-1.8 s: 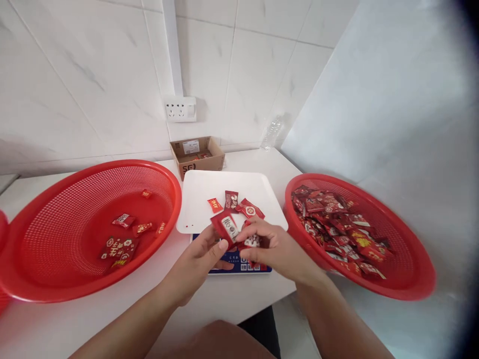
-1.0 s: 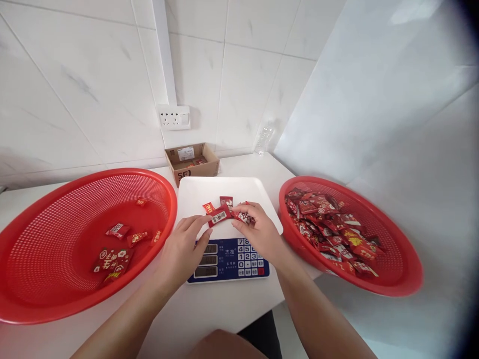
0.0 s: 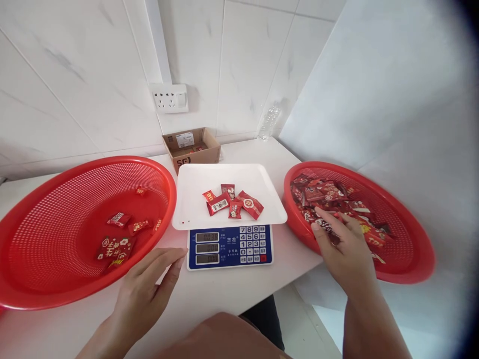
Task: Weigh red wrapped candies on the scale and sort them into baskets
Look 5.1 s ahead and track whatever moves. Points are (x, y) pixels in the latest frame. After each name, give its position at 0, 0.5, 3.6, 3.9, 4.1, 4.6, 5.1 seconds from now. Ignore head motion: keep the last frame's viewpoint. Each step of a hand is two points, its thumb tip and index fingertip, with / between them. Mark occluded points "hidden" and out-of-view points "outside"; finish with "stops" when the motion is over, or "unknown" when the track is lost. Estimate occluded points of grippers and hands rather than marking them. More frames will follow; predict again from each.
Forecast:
red plastic basket: (84, 229) (84, 229) hidden outside stops
red plastic basket with sticker: hidden hidden hidden (69, 194) (82, 196) stops
red candy with white label: (218, 205) (218, 205) (218, 205) (218, 205) (218, 205) (218, 205) (206, 190)
red and white patterned candy: (327, 230) (230, 210) stops
right hand: (315, 223)/(315, 209) (236, 202)/(233, 185) (302, 230)/(304, 215) stops

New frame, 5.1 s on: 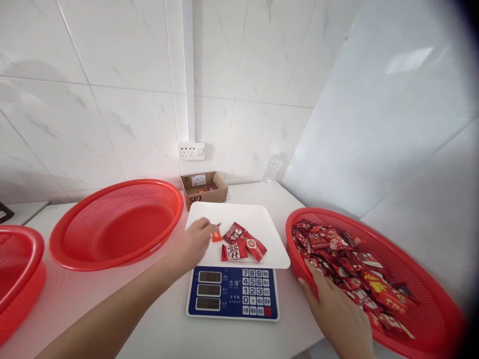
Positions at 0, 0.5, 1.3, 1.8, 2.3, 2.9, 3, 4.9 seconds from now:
red candy with white label: (215, 226) (131, 223) stops
red and white patterned candy: (233, 251) (233, 251) (166, 213) (132, 234) (132, 234) (132, 234) (132, 234) hidden
large red candy with round logo: (254, 246) (254, 246) (261, 241) (197, 242) (136, 244) stops
left hand: (206, 233)/(216, 232) (220, 244)/(223, 234) (167, 213)/(172, 206) (223, 238)/(223, 232) (223, 249)/(232, 242) (161, 217)/(159, 207) (177, 225)/(177, 213) unknown
right hand: (306, 276)/(308, 264) (282, 263)/(279, 247) (265, 247)/(259, 229) (246, 244)/(241, 234) (230, 246)/(222, 237) (235, 240)/(225, 227) (234, 239)/(226, 231) (325, 272)/(316, 251)

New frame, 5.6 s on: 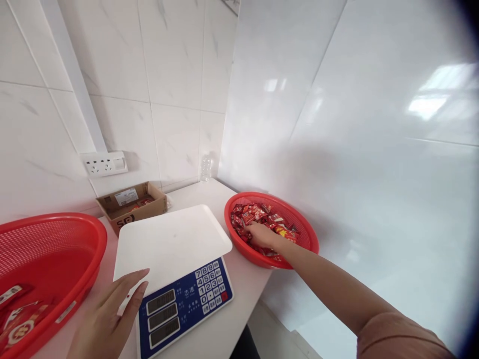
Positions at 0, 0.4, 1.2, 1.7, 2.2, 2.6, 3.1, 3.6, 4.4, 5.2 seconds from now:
small red candy: hidden hidden hidden (161, 270) (161, 270) (161, 270) (161, 270) (161, 270) (161, 270) (174, 269)
dark red candy with white lettering: hidden hidden (207, 238) (182, 248) (182, 248) (182, 248) (182, 248) (182, 248) (182, 248) (198, 236)
dark maroon candy: hidden hidden (201, 223) (181, 226) (197, 230) (219, 287) outside (194, 358) (187, 261) (187, 261)
left hand: (142, 289)/(144, 273) (137, 290)/(139, 274) (126, 297)/(136, 282) (116, 296)/(127, 281) (125, 295)/(135, 282) (125, 325)/(134, 313) outside outside (144, 310)/(147, 286) (169, 272)/(175, 257)

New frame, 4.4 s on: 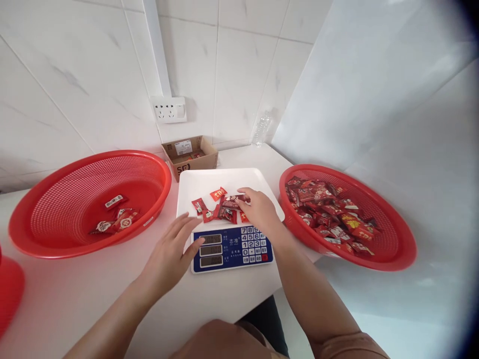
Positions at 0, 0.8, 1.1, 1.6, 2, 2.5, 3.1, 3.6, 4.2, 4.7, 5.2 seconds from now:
red candy with cartoon face: (199, 206) hidden hidden (205, 207) (197, 204) (230, 300) (237, 294) (233, 293) (238, 271) (235, 275) (240, 278)
small red candy: (210, 214) (223, 218) (218, 209) stops
dark red candy with white lettering: (231, 201) (249, 196) (237, 195) stops
left hand: (200, 240)/(202, 223) (220, 219)/(224, 208) (218, 209)/(224, 191) (205, 210)/(207, 193) (200, 206)/(205, 199) (230, 310)/(235, 302) (237, 297)/(236, 298) (240, 296)/(238, 292) (235, 272)/(230, 264) (240, 277)/(237, 282) (243, 277)/(241, 300)
right hand: (239, 199)/(236, 191) (254, 199)/(249, 190) (249, 201)/(240, 190) (281, 238)/(273, 231) (273, 256)/(266, 249) (226, 307)/(226, 305) (235, 298)/(236, 303) (236, 291)/(236, 304) (261, 266)/(243, 300) (237, 276)/(239, 301) (247, 286)/(241, 316)

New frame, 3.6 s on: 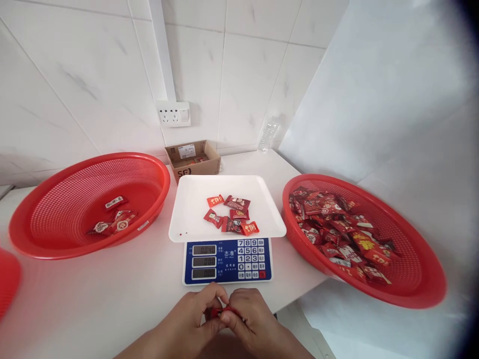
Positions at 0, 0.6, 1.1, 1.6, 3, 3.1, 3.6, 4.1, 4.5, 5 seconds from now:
red candy with cartoon face: (223, 312) (228, 291) (224, 295) (226, 301) (219, 304) (221, 310) (217, 307) (215, 310) (229, 297) (224, 307)
left hand: (229, 318)/(228, 313) (222, 294)/(219, 282) (228, 300)/(225, 304) (228, 303)/(226, 328) (209, 312)/(219, 334) (211, 320)/(217, 337) (220, 329)/(206, 326) (234, 326)/(215, 331) (216, 291)/(222, 320) (224, 302)/(220, 339)
right hand: (224, 313)/(225, 325) (252, 291)/(230, 326) (226, 297)/(226, 326) (231, 316)/(223, 348) (200, 319)/(220, 334) (199, 322)/(226, 334) (204, 319)/(230, 329) (216, 308)/(236, 331) (221, 318)/(218, 330) (214, 329)/(232, 340)

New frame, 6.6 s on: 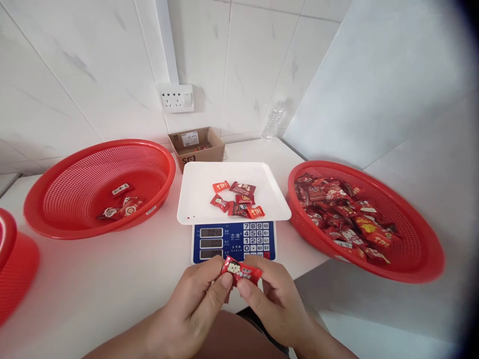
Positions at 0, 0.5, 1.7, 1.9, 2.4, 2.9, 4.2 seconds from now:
red candy with cartoon face: (242, 271) (246, 277) (245, 269) (243, 270) (238, 272) (238, 278) (236, 287)
left hand: (231, 274)/(235, 299) (243, 274)/(232, 307) (235, 269)/(229, 295) (225, 270)/(238, 270) (233, 272)/(233, 258) (247, 289)/(245, 274) (232, 288)/(243, 285)
right hand: (236, 283)/(243, 299) (242, 281)/(251, 303) (238, 273)/(247, 293) (238, 272)/(238, 268) (262, 268)/(243, 251) (248, 273)/(251, 291) (253, 287)/(241, 281)

